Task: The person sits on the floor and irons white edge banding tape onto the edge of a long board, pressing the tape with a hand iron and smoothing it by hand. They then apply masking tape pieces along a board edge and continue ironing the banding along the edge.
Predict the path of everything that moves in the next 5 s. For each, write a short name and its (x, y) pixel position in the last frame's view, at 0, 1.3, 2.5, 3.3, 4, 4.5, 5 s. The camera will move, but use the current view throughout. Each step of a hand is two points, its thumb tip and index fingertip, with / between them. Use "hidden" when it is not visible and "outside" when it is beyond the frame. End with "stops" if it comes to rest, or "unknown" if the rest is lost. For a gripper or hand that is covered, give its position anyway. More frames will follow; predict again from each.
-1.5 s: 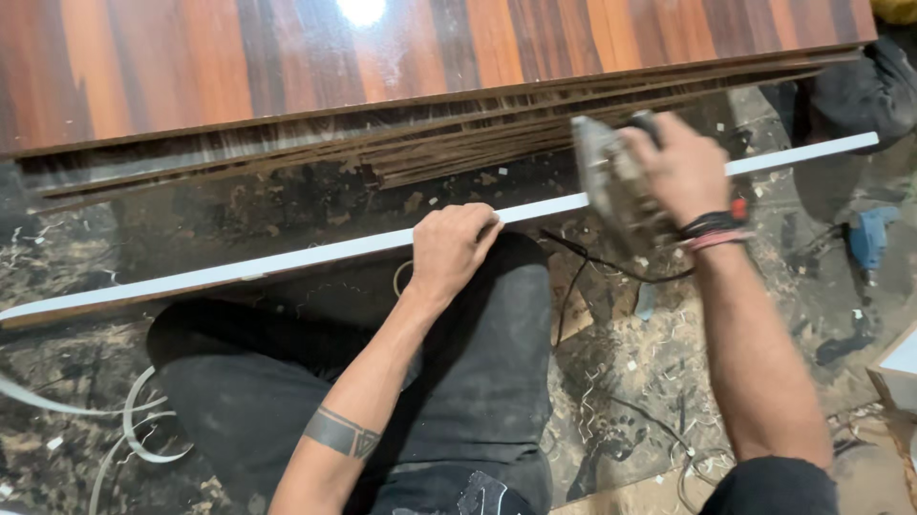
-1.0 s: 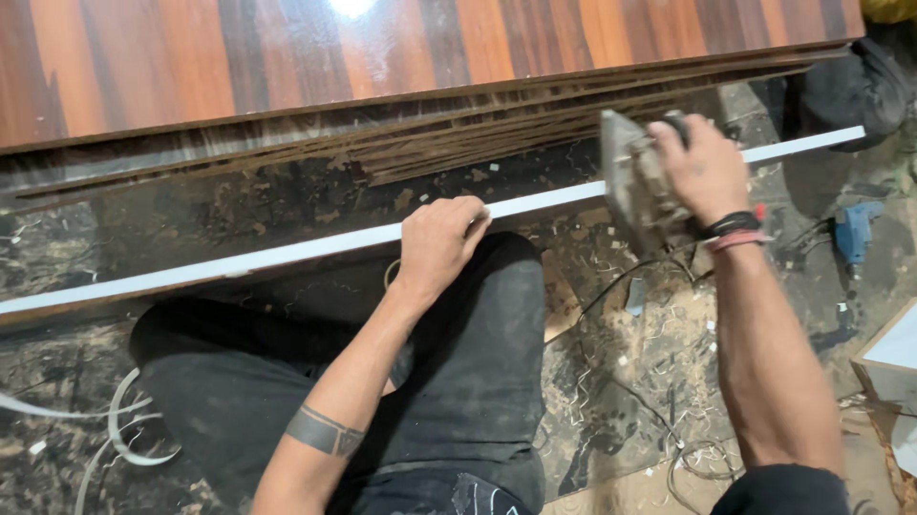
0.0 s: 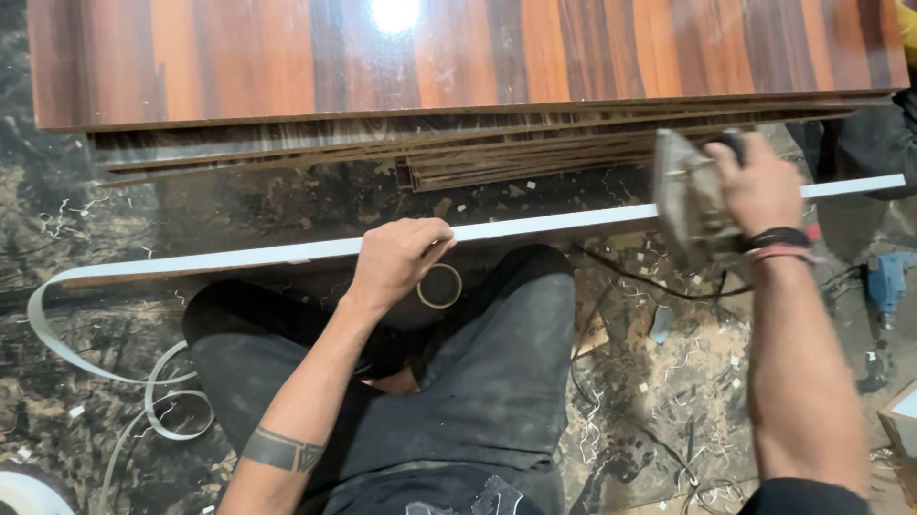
metal hand iron with black handle: (696, 197) (400, 242) (677, 204) (523, 220) (706, 377) (596, 313) (596, 307)
long wooden board: (480, 237) (468, 246) (468, 240) (467, 243) (495, 239) (501, 242) (504, 239)
white edge banding strip: (466, 232) (361, 243) (453, 235) (461, 237) (497, 232) (503, 235) (506, 232)
left hand: (451, 243)/(444, 239) (347, 251)/(339, 249) (342, 258)/(335, 249) (337, 260)/(331, 249) stops
right hand: (709, 141)/(736, 142) (383, 192)/(423, 184) (685, 146)/(713, 151) (522, 188)/(536, 167) (707, 345)/(725, 341) (596, 283)/(606, 289) (720, 149)/(719, 153)

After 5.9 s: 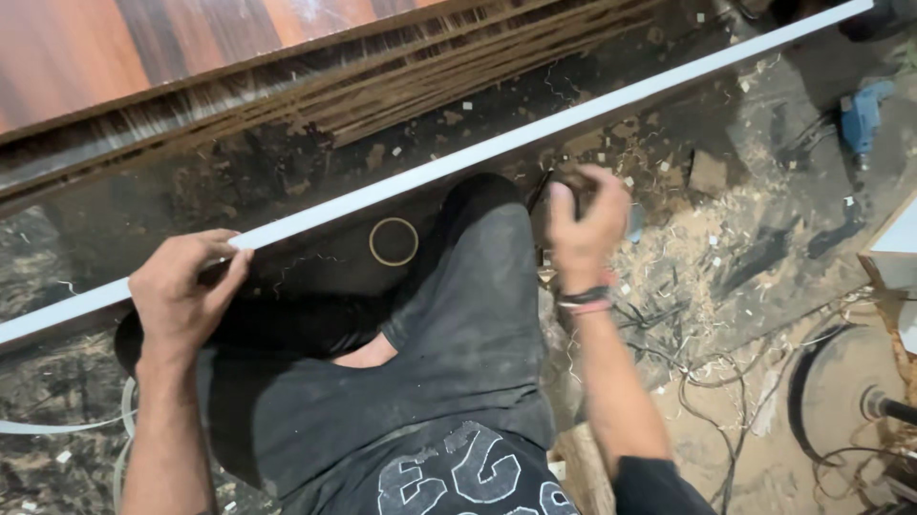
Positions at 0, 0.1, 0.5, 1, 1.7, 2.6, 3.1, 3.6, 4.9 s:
long wooden board: (427, 182) (423, 180) (426, 184) (431, 187) (394, 200) (394, 202) (410, 194) (392, 199) (454, 175)
white edge banding strip: (427, 173) (423, 172) (426, 175) (415, 184) (347, 207) (392, 195) (415, 184) (391, 191) (294, 224)
left hand: (245, 253)/(229, 253) (244, 248)/(229, 250) (249, 252)/(232, 256) (255, 255)/(240, 246) (257, 254)/(240, 253) (255, 261)/(238, 258) (252, 263)/(236, 250) (255, 259)/(239, 257) (199, 275)/(183, 269)
right hand: (557, 187)/(582, 173) (561, 230)/(604, 227) (604, 313)/(631, 309) (613, 40)/(622, 49) (430, 122)/(445, 124) (628, 67)/(601, 38) (259, 192)/(302, 182) (448, 160)/(413, 151) (344, 221)/(327, 196)

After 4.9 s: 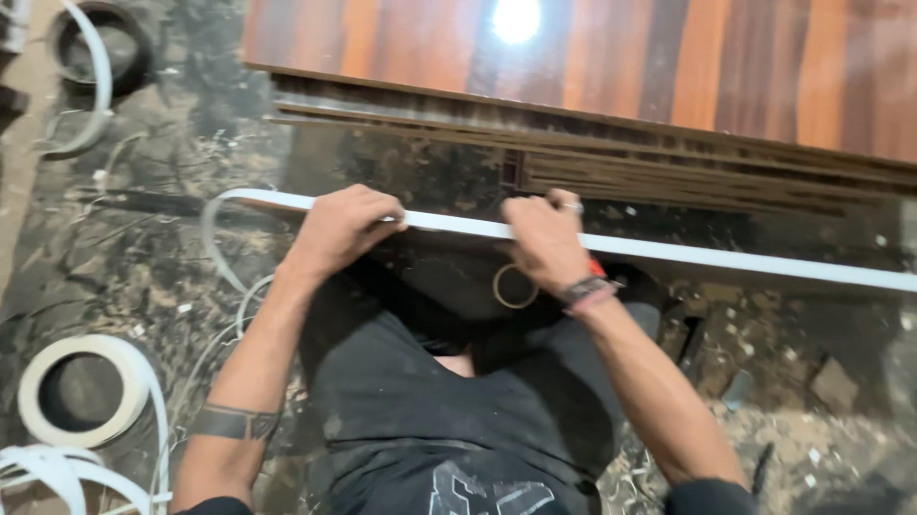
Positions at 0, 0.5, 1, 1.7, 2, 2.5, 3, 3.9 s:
metal hand iron with black handle: (685, 346) (685, 346) (672, 350) (792, 316) (710, 258) (555, 228) (772, 259) (462, 225)
long wooden board: (630, 255) (773, 269) (794, 267) (810, 269) (805, 277) (741, 270) (705, 265) (630, 262)
white edge banding strip: (480, 227) (612, 241) (652, 245) (636, 243) (618, 245) (673, 254) (589, 242) (594, 247)
left hand: (401, 227)/(395, 217) (507, 238)/(505, 230) (516, 244)/(519, 234) (493, 234)/(504, 219) (494, 240)/(503, 225) (488, 241)/(480, 226) (454, 237)/(450, 219) (413, 225)/(411, 216)
right hand: (508, 246)/(512, 221) (697, 281)/(732, 242) (680, 324)/(683, 339) (842, 283)/(845, 281) (738, 211)/(742, 219) (560, 186)/(574, 178) (810, 224)/(813, 227) (466, 186)/(485, 170)

